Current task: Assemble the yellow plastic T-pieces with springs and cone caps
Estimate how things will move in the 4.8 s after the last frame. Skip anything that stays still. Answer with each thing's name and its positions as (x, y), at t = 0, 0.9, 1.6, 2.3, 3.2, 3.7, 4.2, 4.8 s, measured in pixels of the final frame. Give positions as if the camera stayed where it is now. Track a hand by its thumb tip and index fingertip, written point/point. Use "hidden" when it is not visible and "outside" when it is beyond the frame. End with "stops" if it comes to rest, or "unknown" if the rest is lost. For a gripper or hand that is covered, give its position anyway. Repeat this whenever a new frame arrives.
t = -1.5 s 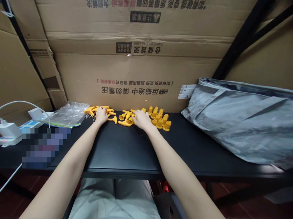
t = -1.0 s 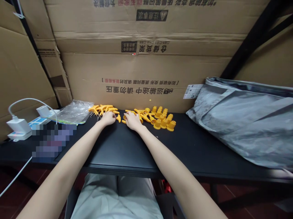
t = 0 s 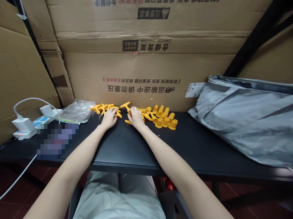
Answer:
yellow T-piece with metal spiral: (126, 106) (120, 111) (119, 112) (119, 112) (113, 108) (109, 107) (104, 105) hidden
yellow cone cap: (133, 114) (132, 113) (131, 113) (132, 112) (153, 118) (167, 121) hidden hidden
left hand: (116, 116)/(118, 109) (118, 113)/(119, 107) (119, 115)/(120, 108) (118, 115)/(119, 109) (113, 111)/(112, 107) (109, 110)/(109, 108) (107, 108)/(107, 105) (111, 113)/(110, 107)

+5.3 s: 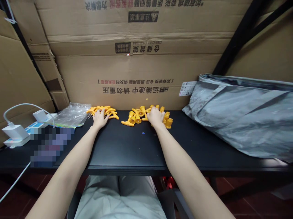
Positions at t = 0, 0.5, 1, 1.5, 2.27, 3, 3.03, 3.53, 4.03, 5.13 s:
yellow T-piece with metal spiral: (148, 110) (148, 101) (123, 100) (112, 110) (115, 110) (115, 110) (115, 110) (117, 109) (117, 112) (109, 111)
yellow cone cap: hidden (155, 108) (136, 108) (125, 113) (128, 113) (129, 112) (129, 112) (127, 115) (128, 114) hidden
left hand: (109, 115)/(106, 110) (108, 116)/(106, 111) (109, 113)/(106, 104) (110, 112)/(113, 104) (114, 111)/(114, 103) (115, 112)/(114, 105) (115, 112)/(114, 104) (114, 113)/(117, 104) (115, 114)/(116, 108) (108, 111)/(107, 107)
right hand: (151, 112)/(151, 110) (152, 107)/(151, 104) (134, 109)/(133, 106) (124, 115)/(121, 110) (127, 115)/(124, 111) (129, 112)/(126, 110) (129, 113)/(126, 110) (125, 117)/(122, 113) (128, 114)/(126, 114) unknown

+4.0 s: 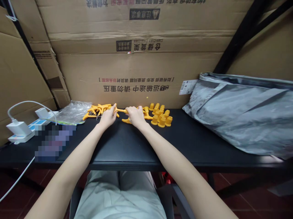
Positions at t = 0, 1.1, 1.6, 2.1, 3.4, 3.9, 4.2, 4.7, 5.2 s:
yellow T-piece with metal spiral: (117, 110) (109, 109) (110, 109) (109, 108) (98, 108) (100, 102) (101, 102) (103, 102) (104, 102)
yellow cone cap: (129, 112) hidden (156, 117) (158, 119) (160, 120) (160, 120) hidden hidden hidden
left hand: (116, 112)/(117, 106) (109, 109)/(108, 105) (109, 109)/(108, 105) (108, 109)/(108, 105) (102, 107)/(101, 104) (104, 102)/(101, 99) unknown

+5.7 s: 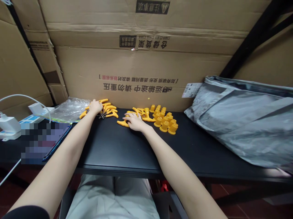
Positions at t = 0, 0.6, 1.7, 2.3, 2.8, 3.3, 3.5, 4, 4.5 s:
yellow T-piece with metal spiral: (123, 123) (123, 123) (116, 112) (117, 113) (117, 114) (117, 114) (117, 114) (115, 114) (99, 98)
yellow cone cap: (129, 117) (130, 117) (129, 113) (130, 113) stops
left hand: (101, 103)/(100, 103) (103, 102)/(103, 102) (117, 115)/(118, 108) (117, 116)/(117, 109) (117, 117)/(117, 110) (116, 117)/(117, 111) (116, 117)/(116, 111) (114, 117)/(115, 113) (99, 102)/(101, 99)
right hand: (129, 122)/(122, 120) (127, 119)/(123, 123) (124, 113)/(122, 110) (126, 113)/(125, 112) (127, 114)/(126, 112) (128, 116)/(126, 114) (127, 116)/(126, 113) (128, 114)/(127, 112) (129, 113)/(127, 112)

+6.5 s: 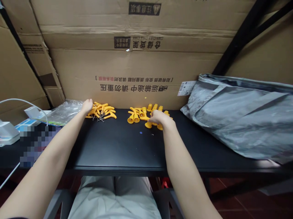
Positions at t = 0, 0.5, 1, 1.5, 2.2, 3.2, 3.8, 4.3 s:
yellow T-piece with metal spiral: hidden hidden hidden hidden (110, 108) (114, 113) stops
yellow cone cap: (130, 120) (130, 120) (130, 120) (129, 121) (125, 112) (128, 112) stops
left hand: (91, 99)/(93, 103) (122, 116)/(127, 112) (121, 121)/(125, 121) (109, 118)/(113, 117) (111, 114)/(112, 106) (114, 116)/(116, 111) stops

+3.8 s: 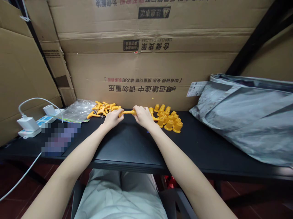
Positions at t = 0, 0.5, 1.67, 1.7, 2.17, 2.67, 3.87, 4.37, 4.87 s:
yellow T-piece with metal spiral: (122, 113) (122, 114) (109, 108) (109, 107) (107, 96) (106, 104) hidden hidden hidden
yellow cone cap: (135, 113) (135, 114) (156, 120) (155, 120) (157, 121) hidden hidden hidden hidden
yellow T-piece with cone cap: hidden hidden (142, 114) (142, 114) (142, 114) (141, 113) (136, 108) (126, 110) (127, 113)
left hand: (122, 116)/(124, 111) (122, 116)/(123, 112) (111, 110)/(113, 107) (111, 109)/(113, 106) (107, 102)/(109, 96) (108, 106)/(110, 105) (120, 108)/(122, 100) (120, 112)/(121, 107) (121, 116)/(121, 109)
right hand: (134, 113)/(132, 112) (133, 116)/(132, 114) (157, 119)/(155, 117) (157, 119)/(155, 117) (158, 116)/(156, 114) (138, 117)/(139, 116) (141, 112)/(140, 108) (132, 112)/(128, 108) (133, 114)/(130, 112)

